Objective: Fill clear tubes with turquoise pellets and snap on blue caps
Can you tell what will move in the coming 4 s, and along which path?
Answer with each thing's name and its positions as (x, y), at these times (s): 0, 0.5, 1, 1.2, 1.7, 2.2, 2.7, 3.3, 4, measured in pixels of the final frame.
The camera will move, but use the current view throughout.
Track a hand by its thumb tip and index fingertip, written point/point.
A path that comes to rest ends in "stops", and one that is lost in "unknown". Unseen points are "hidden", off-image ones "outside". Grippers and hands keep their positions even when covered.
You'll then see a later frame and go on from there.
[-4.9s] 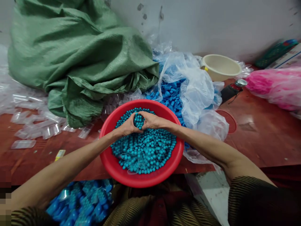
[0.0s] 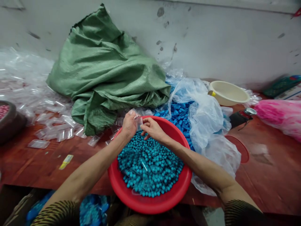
clear plastic tube: (139, 124) (151, 131) (146, 138) hidden hidden hidden hidden hidden hidden
clear plastic tube: (134, 116) (140, 125) (136, 126) (134, 128) (138, 128) (147, 130) (140, 133) (145, 134) (144, 133)
left hand: (136, 110)/(135, 113) (144, 129)/(143, 124) (139, 131)/(136, 124) (132, 131)/(134, 123) (137, 132)/(142, 127) (155, 132)/(151, 127) (145, 138)/(142, 131) (147, 141)/(147, 130) (151, 139)/(145, 131)
right hand: (139, 125)/(140, 122) (152, 127)/(147, 122) (151, 132)/(148, 131) (145, 141)/(143, 134) (147, 133)/(144, 129) (147, 130)/(148, 129) (151, 133)/(148, 133) (150, 134)/(146, 127) (148, 129)/(144, 130)

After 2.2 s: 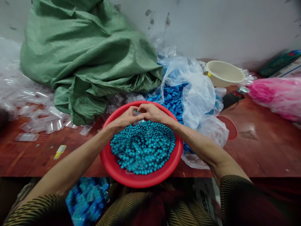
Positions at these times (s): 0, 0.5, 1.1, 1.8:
clear plastic tube: (137, 115) (131, 119) (136, 120) (135, 119)
left hand: (145, 116)/(141, 112) (136, 124)/(133, 117) (138, 126)/(138, 115) (142, 124)/(136, 117)
right hand: (138, 115)/(138, 114) (143, 119)/(141, 119) (141, 120)/(137, 113) (138, 114)/(135, 116)

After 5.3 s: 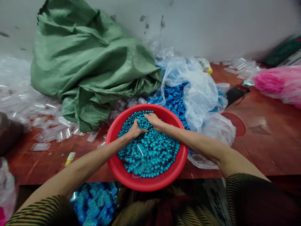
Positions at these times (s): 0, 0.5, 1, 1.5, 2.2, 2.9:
clear plastic tube: (142, 124) (142, 125) (142, 127) (139, 130) (136, 129) hidden
left hand: (150, 130)/(142, 120) (150, 134)/(145, 118) (149, 136)/(142, 117) (142, 139)/(142, 125) (142, 129)/(144, 126) (146, 126)/(147, 128)

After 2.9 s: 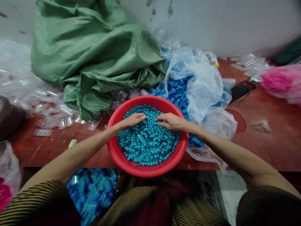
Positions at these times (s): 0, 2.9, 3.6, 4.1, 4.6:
handful of blue caps: hidden (162, 106) (154, 110) stops
right hand: (158, 125)/(154, 123) (164, 105)/(163, 111) (160, 87)/(157, 88) (150, 115)/(149, 115) (153, 119)/(152, 117)

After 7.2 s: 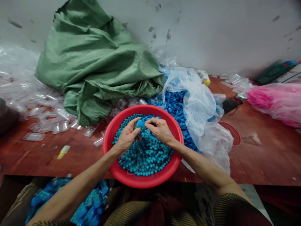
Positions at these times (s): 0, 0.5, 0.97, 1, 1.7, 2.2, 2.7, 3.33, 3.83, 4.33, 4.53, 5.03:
clear tube of turquoise pellets: (139, 128) (142, 132) (140, 133) (140, 133) (139, 132) (111, 137) (91, 155) stops
blue cap: (141, 124) (143, 126) (141, 129) (140, 128) (126, 129) (114, 129) (96, 157) stops
clear tube of turquoise pellets: hidden hidden hidden hidden hidden hidden hidden (135, 118) (129, 126) (134, 124) (136, 125) (136, 129)
left hand: (143, 128)/(142, 117) (146, 129)/(145, 122) (144, 131)/(143, 125) (145, 131)/(142, 125) (146, 123)/(144, 118) (117, 129)/(114, 122) (100, 132)/(100, 126) (138, 119)/(139, 116) (132, 122)/(132, 119) (139, 123)/(138, 120) (140, 122)/(138, 119) (140, 126)/(138, 124)
right hand: (145, 125)/(145, 127) (147, 129)/(146, 130) (150, 125)/(146, 113) (149, 125)/(144, 115) (137, 136)/(136, 110) (141, 123)/(138, 109) (138, 135)/(132, 129) (139, 120)/(135, 116) (146, 125)/(144, 125) (140, 123)/(138, 119) (139, 120)/(138, 116) (144, 125)/(138, 122)

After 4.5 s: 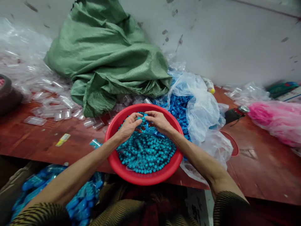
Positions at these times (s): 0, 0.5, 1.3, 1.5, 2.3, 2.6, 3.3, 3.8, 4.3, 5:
clear tube of turquoise pellets: (142, 122) (141, 126) (140, 125) (140, 125) (141, 128) (140, 122) (106, 123) (104, 129) (100, 130) (100, 130)
blue cap: (144, 117) (142, 123) (141, 120) (141, 121) hidden hidden (108, 117) (103, 125) (98, 133) (98, 133)
clear tube of turquoise pellets: hidden hidden hidden hidden hidden hidden hidden hidden (136, 116) (131, 121)
left hand: (146, 119)/(143, 117) (145, 124)/(143, 121) (144, 122)/(143, 116) (144, 123)/(142, 118) (148, 121)/(146, 116) (146, 113)/(144, 110) (110, 119)/(109, 114) (106, 122)/(107, 117) (140, 115)/(141, 112) (136, 117)/(134, 118)
right hand: (145, 117)/(143, 114) (148, 123)/(142, 120) (145, 122)/(140, 122) (146, 123)/(142, 120) (137, 133)/(138, 109) (135, 126)/(135, 100) (137, 122)/(128, 116) (141, 128)/(135, 127) (138, 115)/(137, 113) (151, 115)/(148, 115)

